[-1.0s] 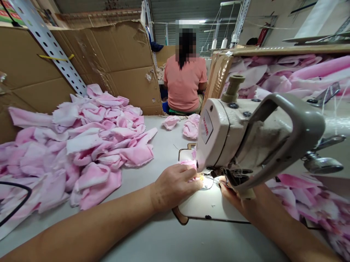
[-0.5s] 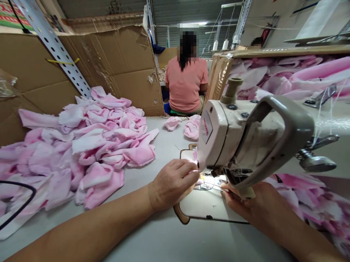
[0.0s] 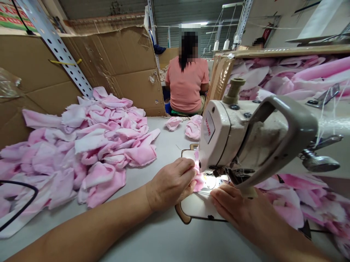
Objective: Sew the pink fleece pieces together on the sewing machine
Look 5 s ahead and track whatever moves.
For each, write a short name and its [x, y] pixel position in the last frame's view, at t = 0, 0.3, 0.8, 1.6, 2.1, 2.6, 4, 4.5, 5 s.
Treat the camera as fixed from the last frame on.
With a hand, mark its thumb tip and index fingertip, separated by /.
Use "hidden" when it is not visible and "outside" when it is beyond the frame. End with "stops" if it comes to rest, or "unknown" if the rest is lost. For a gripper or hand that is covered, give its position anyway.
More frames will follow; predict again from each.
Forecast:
metal tweezers: [211, 194] [213, 198] [216, 200] [218, 200] [220, 194] [219, 193] [223, 196] [222, 198] [223, 195]
gathered pink fleece piece: [197, 178] [195, 170] [198, 178] [195, 173] [193, 169] [198, 176] [199, 187] [198, 181] [200, 184]
left hand: [195, 179]/[194, 182] [201, 193]/[198, 195] [201, 190]/[200, 187] [202, 188]/[202, 188] [199, 189]/[202, 191] [201, 187]/[203, 191] [200, 189]/[199, 189] [205, 192]/[201, 190] [205, 191]/[199, 188]
right hand: [217, 196]/[221, 207] [220, 199]/[227, 213] [224, 200]/[231, 216] [229, 201]/[227, 209] [232, 197]/[227, 200] [229, 198]/[226, 201] [233, 199]/[238, 210] [233, 199]/[236, 210] [234, 198]/[231, 204]

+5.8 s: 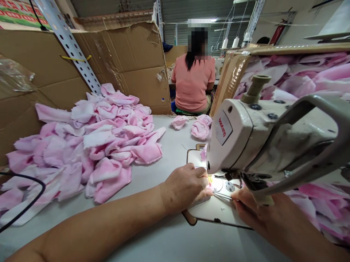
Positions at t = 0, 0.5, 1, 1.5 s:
metal tweezers: [230, 197] [231, 198] [234, 201] [239, 198]
left hand: [212, 192]/[202, 188] [208, 183]/[207, 187] [205, 202]/[204, 193] [204, 192]/[204, 189]
right hand: [238, 201]/[236, 204] [238, 201]/[242, 210] [239, 207]/[232, 208] [238, 200]/[239, 204]

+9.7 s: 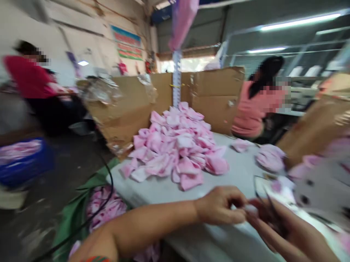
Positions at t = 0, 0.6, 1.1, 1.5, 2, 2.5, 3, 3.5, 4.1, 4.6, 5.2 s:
metal tweezers: [273, 212] outside outside outside outside outside outside outside outside [336, 251] [334, 251]
gathered pink fleece piece: [282, 189] [282, 189] [282, 189] [282, 189] [282, 189] [304, 210] [290, 205] [289, 202] [295, 205] [298, 207] [297, 207]
small pale pink fleece piece: [250, 211] [294, 252] outside outside [314, 261] [339, 259] [335, 229] [323, 228] [311, 229] hidden hidden
left hand: [252, 223]/[250, 218] outside/[292, 254] outside outside outside [311, 238]/[317, 236] [294, 228]/[290, 226] [298, 222]/[302, 224] [311, 228]/[296, 226] [310, 228]/[312, 231] [307, 227]/[316, 233]
right hand: [249, 224]/[250, 217] outside outside outside outside outside [346, 246]/outside [330, 235]/[340, 255] [313, 236]/[320, 251] [335, 254]/outside [349, 259]/outside

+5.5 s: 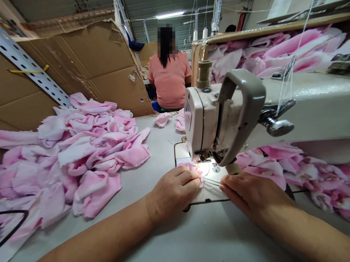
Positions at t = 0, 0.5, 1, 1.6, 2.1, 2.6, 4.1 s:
metal tweezers: [219, 184] [216, 183] [212, 182] [212, 182] [220, 178] [216, 176] [216, 177]
right hand: [224, 185]/[227, 194] [223, 183]/[229, 194] [220, 180]/[228, 191] [220, 179]/[228, 191] [226, 178]/[238, 187] [223, 176]/[231, 185] [226, 178]/[227, 186]

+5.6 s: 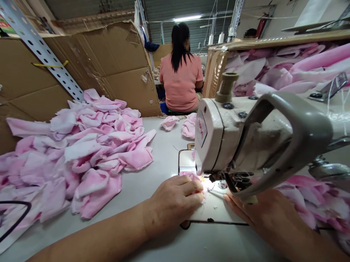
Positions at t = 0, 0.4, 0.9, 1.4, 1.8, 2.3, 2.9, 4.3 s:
metal tweezers: [223, 194] [223, 191] [220, 186] [218, 184] [224, 192] [223, 191] [220, 192] [220, 191]
gathered pink fleece piece: [193, 180] [194, 177] [192, 171] [190, 171] [192, 173] [195, 179] [191, 178] [192, 176]
left hand: [201, 199]/[198, 205] [199, 194]/[194, 204] [195, 189]/[196, 195] [195, 187]/[199, 192] [199, 189]/[200, 195] [197, 187]/[196, 195] [198, 198]/[204, 192] [197, 193]/[200, 199]
right hand: [234, 196]/[233, 206] [234, 192]/[230, 197] [238, 194]/[234, 205] [232, 189]/[229, 196] [232, 193]/[240, 203] [232, 195]/[237, 203] stops

